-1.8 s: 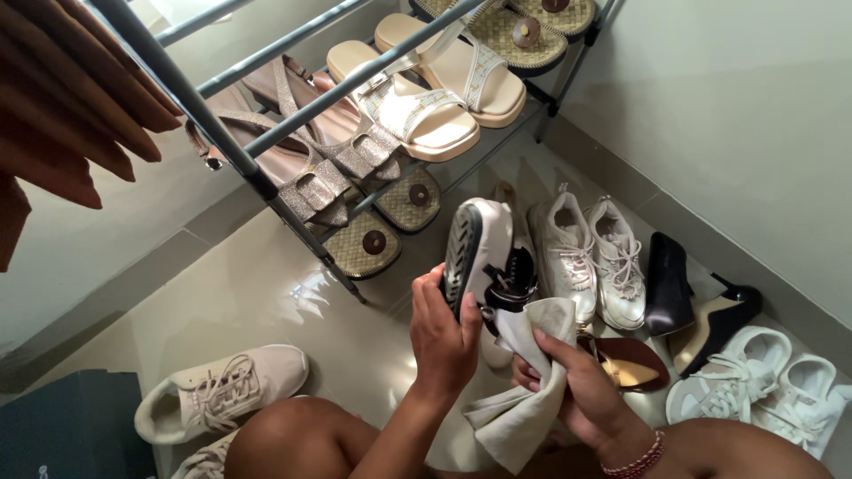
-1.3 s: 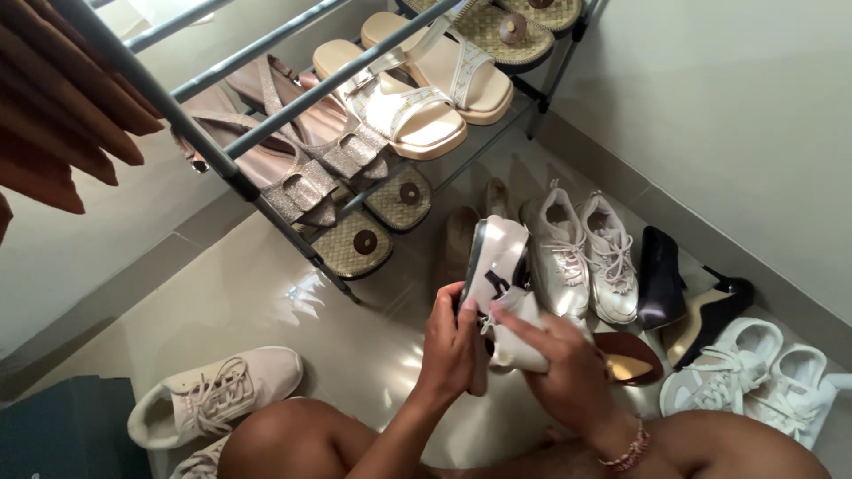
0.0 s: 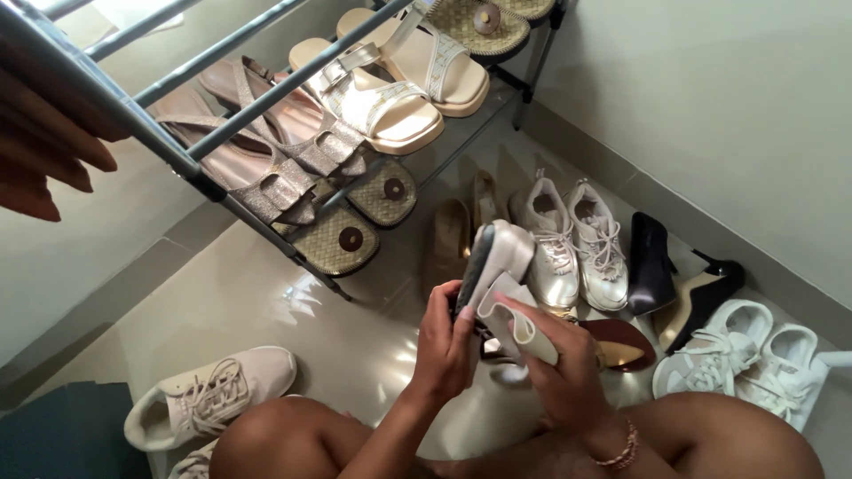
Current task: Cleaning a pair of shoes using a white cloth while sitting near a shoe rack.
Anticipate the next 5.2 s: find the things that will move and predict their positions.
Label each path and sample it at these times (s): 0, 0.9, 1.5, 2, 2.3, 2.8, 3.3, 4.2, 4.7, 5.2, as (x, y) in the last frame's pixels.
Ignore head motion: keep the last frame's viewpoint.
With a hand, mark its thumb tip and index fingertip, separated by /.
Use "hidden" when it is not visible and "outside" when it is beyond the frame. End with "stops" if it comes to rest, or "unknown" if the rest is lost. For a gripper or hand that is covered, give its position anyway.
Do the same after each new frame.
cream Mary Jane shoe with black trim: (495, 282) (499, 279) (502, 308) (519, 336) (524, 334) (470, 313) (453, 293) (481, 297) (504, 310) (495, 324)
white cloth: (513, 319) (505, 330) (540, 319) (587, 281) (610, 273) (521, 333) (539, 341) (498, 349) (496, 374) (504, 377)
left hand: (466, 305)/(465, 288) (477, 312)/(474, 288) (475, 299)/(487, 300) (501, 322)/(506, 314) (495, 326)/(507, 320) (438, 295)/(479, 298) (414, 288)/(446, 278) (446, 293)/(464, 286) (474, 311)/(485, 306) (471, 309)/(477, 318)
right hand: (513, 344)/(499, 304) (507, 346)/(492, 297) (540, 318)/(541, 290) (579, 276)/(586, 277) (614, 261)/(606, 263) (514, 319)/(515, 320) (537, 309)/(533, 308) (482, 363)/(487, 344) (486, 403)/(498, 383) (501, 386)/(492, 367)

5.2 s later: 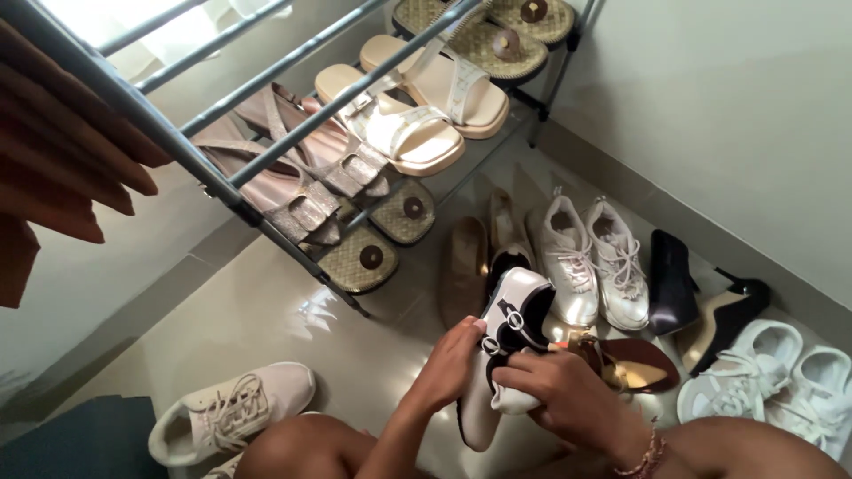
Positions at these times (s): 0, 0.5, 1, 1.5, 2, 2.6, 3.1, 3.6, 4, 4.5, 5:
cream Mary Jane shoe with black trim: (503, 339) (487, 336) (492, 325) (498, 314) (468, 298) (511, 334) (515, 321) (514, 321) (503, 311) (512, 322) (500, 313)
white cloth: (514, 392) (498, 386) (504, 368) (501, 418) (515, 391) (534, 411) (572, 332) (565, 357) (536, 353) (580, 319) (556, 339)
left hand: (479, 325)/(485, 333) (461, 316)/(485, 326) (466, 319)/(472, 332) (475, 320)/(475, 300) (456, 308)/(449, 287) (484, 325)/(488, 313) (488, 320)/(491, 309) (489, 321)/(486, 310) (480, 319)/(471, 308) (494, 328)/(477, 309) (480, 318)/(469, 302)
right hand: (511, 402)/(502, 383) (501, 368)/(482, 355) (494, 381)/(491, 371) (496, 355)/(486, 354) (533, 330)/(521, 330) (534, 343)/(526, 325) (573, 306)/(561, 296) (558, 314)/(545, 302) (530, 341)/(521, 317) (551, 321)/(554, 304) (535, 337)/(537, 324)

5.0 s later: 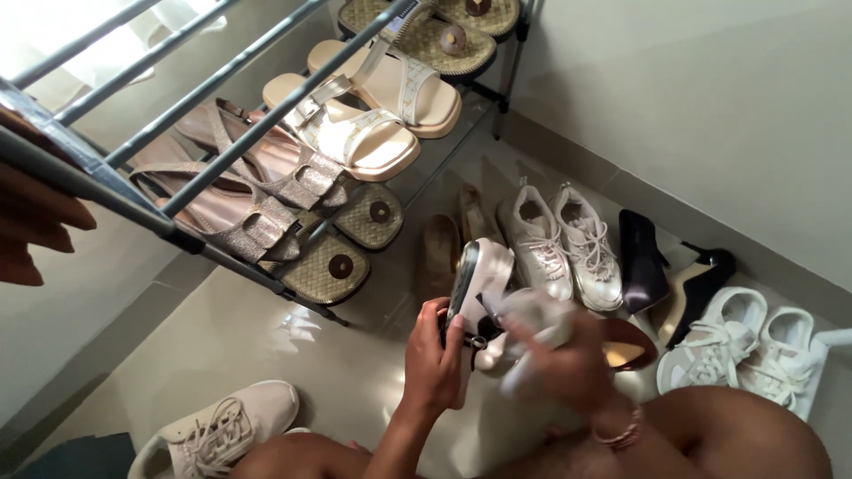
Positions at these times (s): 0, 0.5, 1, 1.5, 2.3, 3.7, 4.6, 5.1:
cream Mary Jane shoe with black trim: (477, 309) (476, 310) (464, 295) (430, 299) (439, 302) (421, 312) (412, 315) (428, 310)
white cloth: (532, 330) (518, 332) (474, 364) (486, 420) (509, 404) (473, 393) (451, 428) (521, 369)
left hand: (456, 316)/(446, 300) (455, 320)/(453, 306) (445, 306)/(454, 300) (399, 287)/(430, 286) (402, 293)/(442, 286) (407, 309)/(444, 299) (394, 322)/(428, 313) (402, 315)/(426, 302)
right hand: (512, 330)/(514, 317) (511, 330)/(515, 309) (476, 366)/(469, 338) (483, 443)/(478, 414) (493, 415)/(476, 392) (458, 395)/(461, 365) (435, 468)/(426, 417) (503, 339)/(489, 320)

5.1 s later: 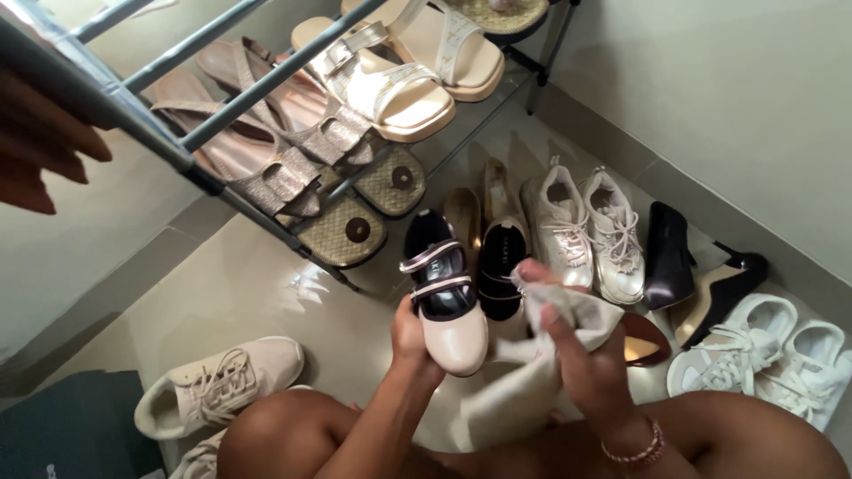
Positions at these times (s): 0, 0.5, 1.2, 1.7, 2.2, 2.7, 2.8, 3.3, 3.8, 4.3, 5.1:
cream Mary Jane shoe with black trim: (443, 290) (439, 291) (432, 290) (443, 288) (453, 291) (454, 286) (451, 287) (434, 279) (454, 277) stops
white cloth: (539, 357) (451, 426) (484, 361) (518, 334) (504, 391) (491, 357) (476, 359) (473, 408) (490, 362) (504, 396) (500, 392)
left hand: (417, 292)/(441, 282) (402, 290)/(421, 275) (397, 289)/(421, 279) (409, 283)/(435, 274) (414, 284)/(441, 278) (416, 279)/(444, 272) (414, 278)/(442, 273) (402, 269)/(431, 263) (415, 270)/(445, 261) (418, 271)/(445, 269) (419, 269)/(446, 268)
right hand: (523, 325)/(509, 304) (443, 450)/(439, 402) (470, 363)/(463, 340) (507, 324)/(500, 322) (476, 365)/(477, 359) (484, 349)/(463, 327) (464, 359)/(444, 330) (451, 415)/(450, 410) (476, 359)/(457, 347) (484, 357)/(479, 355) (488, 364)/(479, 350)

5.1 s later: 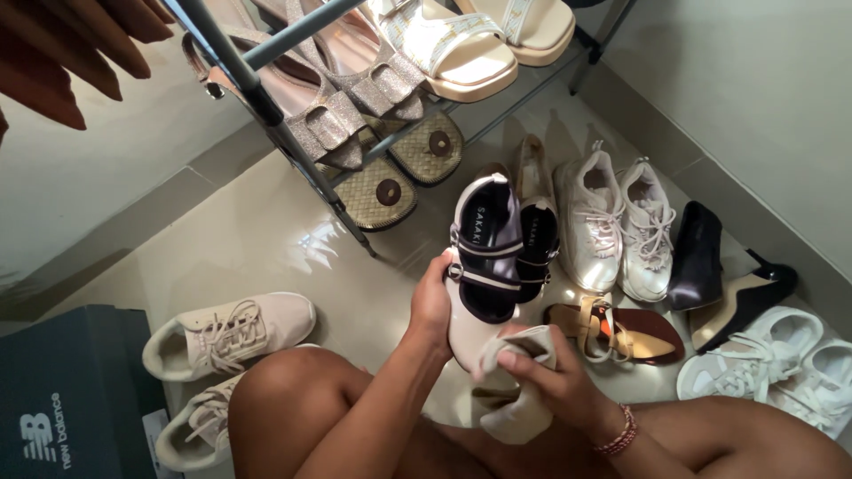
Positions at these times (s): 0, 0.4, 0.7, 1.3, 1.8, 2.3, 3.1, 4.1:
cream Mary Jane shoe with black trim: (485, 269) (492, 268) (485, 271) (482, 275) (478, 278) (476, 267) (493, 259) outside
white cloth: (516, 386) (542, 373) (499, 346) (557, 357) (545, 366) (544, 420) (524, 391) (441, 187)
left hand: (447, 251)/(474, 254) (453, 249)/(481, 253) (449, 251)/(475, 256) (461, 255)/(491, 258) (456, 256)/(504, 267) (447, 249)/(477, 249) (443, 257)/(476, 244) (483, 266)/(492, 264)
right hand: (508, 357)/(499, 342) (540, 332)/(521, 326) (483, 342)/(474, 325) (539, 386)/(538, 373) (533, 357)/(538, 342) (490, 377)/(501, 357) (545, 347)/(527, 351) outside/(453, 20)

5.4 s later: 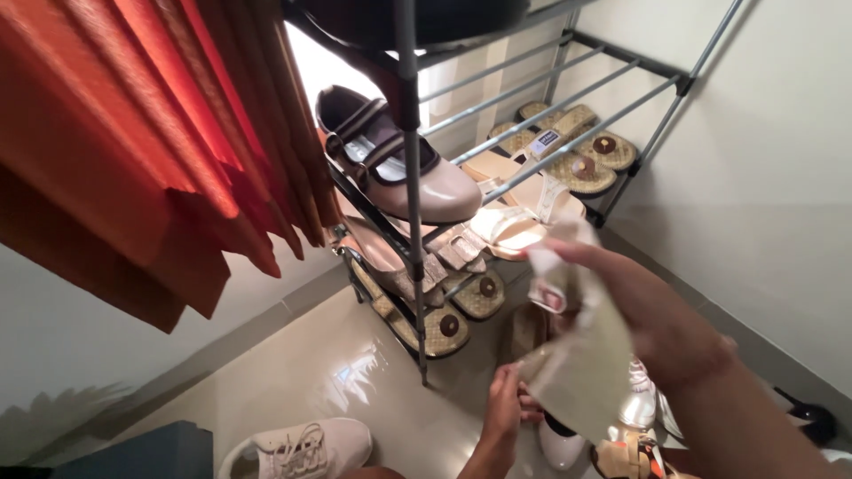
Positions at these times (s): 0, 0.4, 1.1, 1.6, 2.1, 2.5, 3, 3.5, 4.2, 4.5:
cream Mary Jane shoe with black trim: (559, 428) (559, 428) (559, 428) (528, 415) (541, 386) (564, 378) (515, 355) (534, 355) (488, 336) (528, 356)
white cloth: (580, 353) (720, 422) (753, 411) (714, 418) (605, 402) (614, 446) (575, 412) (596, 392) (575, 452) (565, 415)
left hand: (515, 370)/(524, 368) (537, 381)/(529, 382) (552, 399)/(547, 352) (540, 393)/(535, 386) (521, 363)/(516, 361) (544, 378)/(552, 358) (502, 351)/(521, 350) (523, 356)/(511, 347) (468, 331)/(512, 335) (504, 348)/(540, 354)
right hand: (558, 242)/(523, 258) (752, 362)/(716, 365) (806, 381)/(759, 357) (792, 385)/(731, 353) (581, 411)/(585, 382) (604, 394)/(585, 384) (565, 407)/(563, 406) (579, 407)/(576, 387) (567, 453)/(557, 434) (559, 436)/(552, 399)

